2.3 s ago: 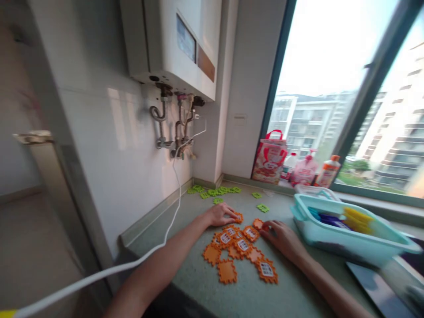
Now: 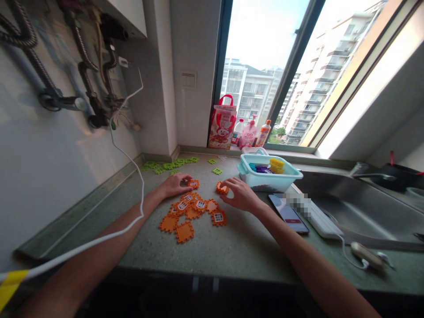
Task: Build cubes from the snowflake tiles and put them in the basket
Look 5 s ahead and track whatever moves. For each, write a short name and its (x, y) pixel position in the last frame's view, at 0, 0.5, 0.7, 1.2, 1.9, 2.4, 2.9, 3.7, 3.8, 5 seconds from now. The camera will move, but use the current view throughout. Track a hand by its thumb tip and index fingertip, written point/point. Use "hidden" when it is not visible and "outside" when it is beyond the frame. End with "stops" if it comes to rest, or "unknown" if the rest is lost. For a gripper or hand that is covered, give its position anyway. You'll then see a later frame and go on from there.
orange tile with white grid window: (219, 217) (217, 217) (224, 188) (222, 187) (224, 187) (224, 187) hidden hidden hidden hidden
orange tile with white window: (200, 205) (200, 205) (200, 205) (200, 205) (200, 205) (201, 206) (223, 182) hidden hidden (223, 187)
orange tile with white window: (182, 207) (182, 207) (182, 207) (180, 206) (194, 183) (194, 183) hidden hidden hidden hidden
orange tile with white window: (188, 199) (188, 199) (188, 199) (188, 199) (188, 199) (193, 199) (193, 180) (192, 182) (192, 182) hidden
orange tile with white window: hidden hidden hidden hidden (178, 212) (178, 212) (178, 212) (178, 208) (178, 208) (195, 181)
left hand: (193, 190)/(192, 182) (194, 190)/(193, 182) (193, 188)/(191, 179) (190, 204)/(184, 198) (195, 187)/(195, 180) (187, 205)/(196, 197) (193, 185)/(191, 177) (176, 221)/(179, 205) (176, 217)/(177, 205) (196, 186)/(195, 172)
right hand: (222, 198)/(220, 192) (221, 221)/(220, 214) (226, 195)/(226, 188) (224, 188)/(226, 186) (224, 189)/(225, 177) (206, 215)/(204, 211) (227, 188)/(222, 181) (200, 188)/(196, 183) (204, 198)/(198, 192) (216, 209)/(215, 205)

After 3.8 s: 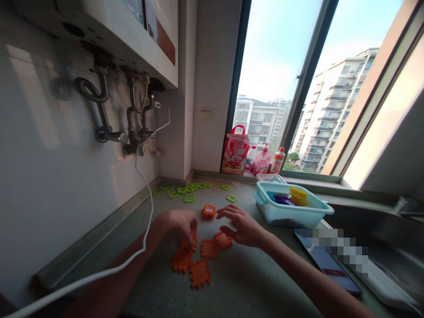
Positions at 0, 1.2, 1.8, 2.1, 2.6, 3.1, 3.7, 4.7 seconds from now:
orange tile with white window: (192, 238) (210, 207) hidden hidden hidden hidden hidden hidden
orange tile with white window: hidden (190, 242) (190, 240) (196, 230) (196, 227) (197, 225) (195, 196) (210, 203)
plain orange snowflake tile: (223, 239) (230, 237) (209, 208) (209, 208) (209, 208) hidden hidden hidden
plain orange snowflake tile: (209, 249) (209, 249) (209, 249) (208, 249) (221, 217) (208, 206) (210, 210) (210, 210)
left hand: (190, 250)/(191, 236) (211, 214)/(210, 198) (186, 241)/(187, 231) (193, 230)/(190, 223) (191, 235)/(193, 222) (191, 234)/(188, 229) (198, 201)/(192, 200) (205, 204)/(207, 199)
right hand: (221, 229)/(215, 221) (235, 244)/(233, 239) (210, 211)/(212, 210) (213, 252)/(208, 243) (227, 227)/(223, 220) (212, 210)/(212, 208) (208, 283)/(202, 272) (211, 208)/(209, 200)

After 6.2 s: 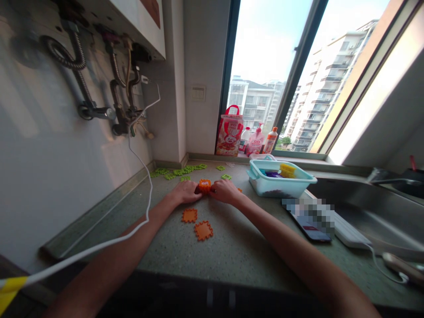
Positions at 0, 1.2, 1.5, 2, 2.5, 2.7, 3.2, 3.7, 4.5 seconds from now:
plain orange snowflake tile: (189, 216) (189, 216) (193, 210) (237, 187) (236, 190) stops
right hand: (210, 192)/(214, 193) (191, 212)/(192, 207) (193, 213)/(193, 208) (237, 190)/(235, 185) (241, 196)/(237, 188) (244, 195)/(239, 188) (236, 192)/(235, 188) (238, 193)/(234, 187) (239, 194)/(234, 187)

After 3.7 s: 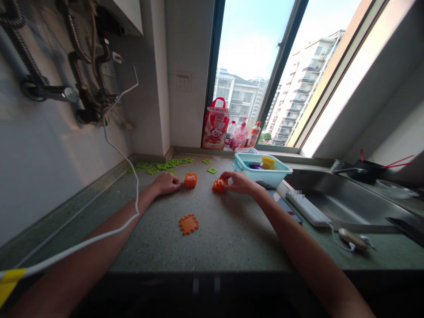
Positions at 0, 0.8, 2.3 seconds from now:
right hand: (223, 185)/(220, 180) (224, 187)/(220, 180) (213, 192)/(211, 176)

